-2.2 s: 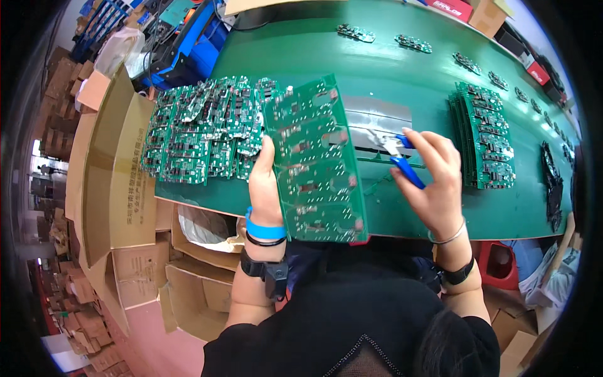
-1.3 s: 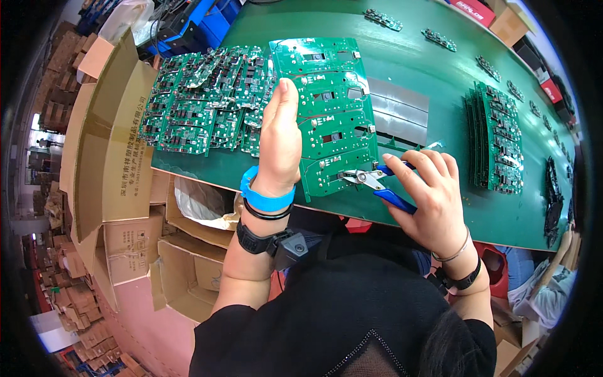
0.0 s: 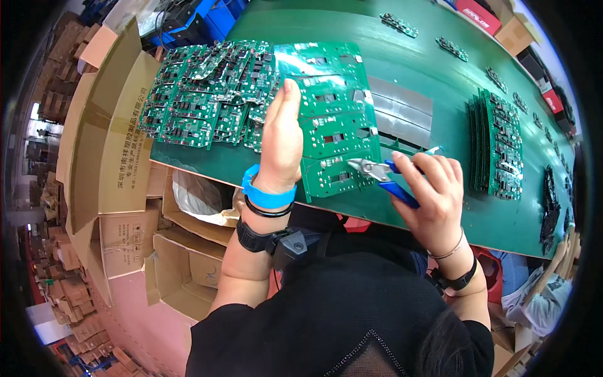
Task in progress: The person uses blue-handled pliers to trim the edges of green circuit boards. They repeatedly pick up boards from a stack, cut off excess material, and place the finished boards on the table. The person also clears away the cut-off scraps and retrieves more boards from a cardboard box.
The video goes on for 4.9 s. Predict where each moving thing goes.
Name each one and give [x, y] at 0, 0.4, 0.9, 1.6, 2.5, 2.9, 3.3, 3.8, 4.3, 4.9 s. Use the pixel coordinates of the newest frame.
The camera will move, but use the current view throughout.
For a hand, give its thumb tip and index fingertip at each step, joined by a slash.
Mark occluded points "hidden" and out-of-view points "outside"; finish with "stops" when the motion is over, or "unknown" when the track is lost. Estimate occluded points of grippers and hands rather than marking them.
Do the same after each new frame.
blue-handled pliers: [383, 175] [413, 147] [423, 189] [440, 192] stops
green circuit board panel: [330, 118] [331, 150] [329, 151] [344, 160] [382, 73] [401, 86] [398, 85] [390, 50] [395, 84] [390, 82]
thin green scrap strip: hidden hidden hidden hidden hidden hidden hidden hidden [402, 139] [402, 179]
left hand: [283, 80]/[317, 71] [294, 111]/[343, 104] [296, 113]/[350, 106] [312, 116]/[366, 121] [375, 67]/[389, 50] [402, 82]/[409, 70] [408, 78]/[393, 62] [392, 40]/[383, 35] [394, 66]/[387, 69] [402, 46]/[393, 64]
right hand: [400, 197]/[399, 155] [412, 167]/[422, 136] [426, 207]/[436, 170] [400, 171]/[402, 146] [418, 162]/[420, 161] [438, 94]/[439, 80] [437, 82]/[434, 70] [442, 92]/[451, 89] [434, 142]/[432, 143] [426, 96]/[431, 85]

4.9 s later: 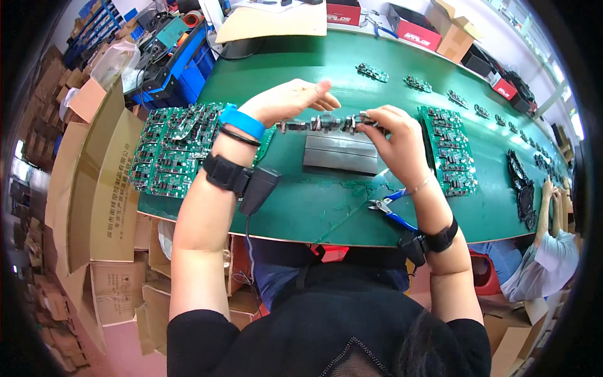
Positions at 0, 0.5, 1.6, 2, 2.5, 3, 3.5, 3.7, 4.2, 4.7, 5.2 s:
pair of small circuit boards: hidden hidden [314, 115] [291, 97] [324, 163] [328, 205] [277, 67] [260, 1] [302, 75] [261, 70] [255, 79]
pair of small circuit boards: hidden hidden [369, 114] [374, 104] [357, 109] [414, 105] [445, 30] [390, 3] [348, 78] [314, 73] hidden
thin green scrap strip: hidden hidden hidden hidden [324, 119] [322, 150] [319, 182] stops
left hand: [335, 92]/[333, 108] [336, 123]/[331, 115] [332, 101]/[324, 96] [301, 78]/[299, 77] [327, 140]/[333, 129] [330, 178]/[330, 177] [271, 20]/[265, 21] outside [293, 61]/[288, 62] [243, 50]/[245, 59] [249, 70]/[242, 69]
right hand: [361, 129]/[365, 119] [359, 117]/[367, 111] [359, 93]/[364, 89] [368, 79]/[373, 74] [356, 87]/[354, 87] [402, 66]/[401, 54] outside outside [341, 71]/[336, 69] [303, 77]/[310, 68] [358, 59]/[352, 47]

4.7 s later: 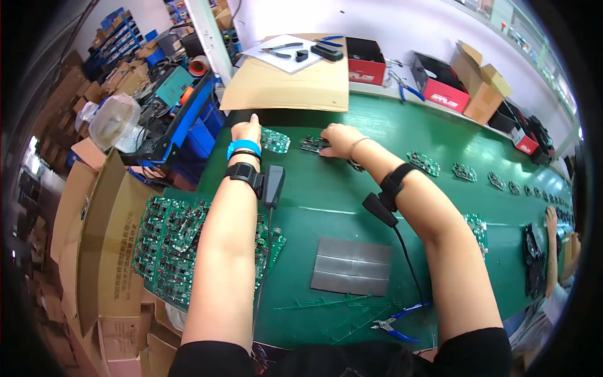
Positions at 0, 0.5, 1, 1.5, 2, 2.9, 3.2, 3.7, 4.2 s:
green circuit board panel: [477, 236] [477, 236] [477, 236] [477, 236] [477, 236] [477, 236] [474, 236] [486, 235] [491, 223]
thin green scrap strip: [322, 303] [322, 303] [322, 303] [322, 303] [322, 303] [322, 303] [322, 303] [331, 313] [356, 324]
left hand: [252, 115]/[254, 126] [259, 139]/[251, 136] [328, 161]/[326, 136] [305, 157]/[296, 131] [306, 166]/[306, 139] [284, 282]/[284, 262] [334, 302]/[333, 287] [355, 331]/[370, 302] [372, 311]/[383, 277]
right hand: [318, 156]/[326, 144] [380, 135]/[374, 118] [430, 172]/[419, 149] [386, 168]/[378, 147] [291, 118]/[293, 105] [447, 285]/[486, 242] [466, 280]/[486, 244] [498, 259]/[501, 236] [514, 278]/[521, 252]

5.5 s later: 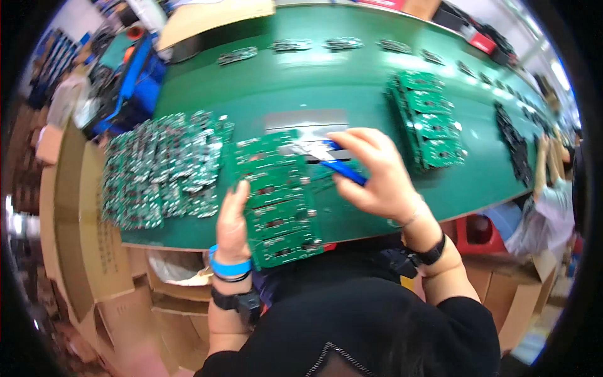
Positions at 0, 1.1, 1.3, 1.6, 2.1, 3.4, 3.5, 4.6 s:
blue-handled pliers: [328, 155] [313, 160] [312, 161] [331, 154] [319, 169] [304, 181] [304, 181] [328, 159]
green circuit board panel: [277, 198] [280, 200] [278, 199] [267, 199] [266, 198] [264, 191] [264, 191] [259, 194]
left hand: [243, 181]/[265, 163] [258, 181]/[270, 157] [257, 181]/[270, 157] [229, 181]/[260, 163] [220, 178]/[258, 158] [231, 173]/[252, 156] [231, 173]/[252, 155] [214, 176]/[249, 157]
right hand: [342, 179]/[334, 138] [335, 174]/[320, 137] [333, 176]/[321, 141] [341, 170]/[337, 138] [334, 182]/[327, 149] [328, 195]/[310, 156] [329, 196]/[311, 157] [338, 177]/[334, 143]

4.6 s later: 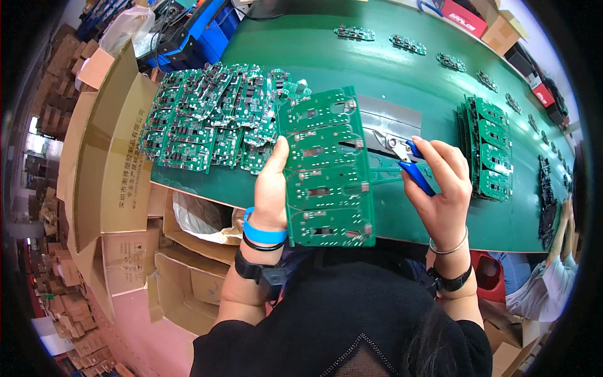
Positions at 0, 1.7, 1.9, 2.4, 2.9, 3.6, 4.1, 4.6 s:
blue-handled pliers: [403, 155] [369, 181] [406, 157] [394, 154] [371, 199] [369, 198] [374, 196] [398, 158]
green circuit board panel: [327, 168] [327, 149] [325, 162] [326, 164] [326, 136] [325, 135] [318, 139] [330, 167]
left hand: [284, 136]/[324, 128] [285, 116]/[311, 108] [283, 126]/[323, 119] [286, 125]/[330, 116] [286, 97]/[313, 95] [285, 96]/[312, 94] [277, 103]/[304, 94] [297, 128]/[344, 125]
right hand: [407, 175]/[416, 141] [389, 200]/[386, 161] [408, 178]/[416, 145] [399, 174]/[405, 139] [390, 217]/[386, 176] [391, 217]/[383, 177] [393, 215]/[390, 176] [401, 176]/[410, 146]

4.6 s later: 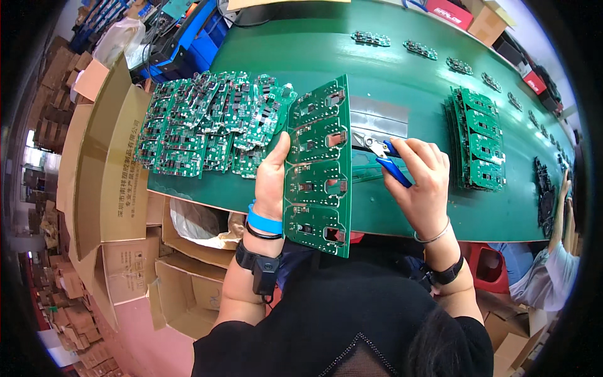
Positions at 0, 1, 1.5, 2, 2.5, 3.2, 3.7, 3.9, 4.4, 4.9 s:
blue-handled pliers: [383, 154] [420, 196] stops
green circuit board panel: [318, 167] [346, 184] [364, 85] [373, 103] [371, 104] [374, 101] [366, 67] [371, 86] [372, 107] [361, 109]
thin green scrap strip: hidden hidden hidden hidden hidden hidden hidden hidden [380, 145] [368, 173]
left hand: [285, 131]/[330, 125] [313, 132]/[356, 136] [358, 91]/[373, 69] [373, 101]/[386, 86] [382, 101]/[366, 89] [388, 92]/[378, 76] [367, 55]/[361, 50] [372, 66]/[369, 66] [373, 88]/[372, 92] [367, 88]/[365, 93]
right hand: [390, 172]/[396, 141] [386, 160]/[382, 148] [374, 185]/[380, 182] [405, 111]/[412, 75] [401, 102]/[400, 93] [403, 89]/[404, 80] [404, 108]/[406, 110] [408, 109]/[405, 110] [408, 145]/[406, 141] [415, 156]/[418, 134]

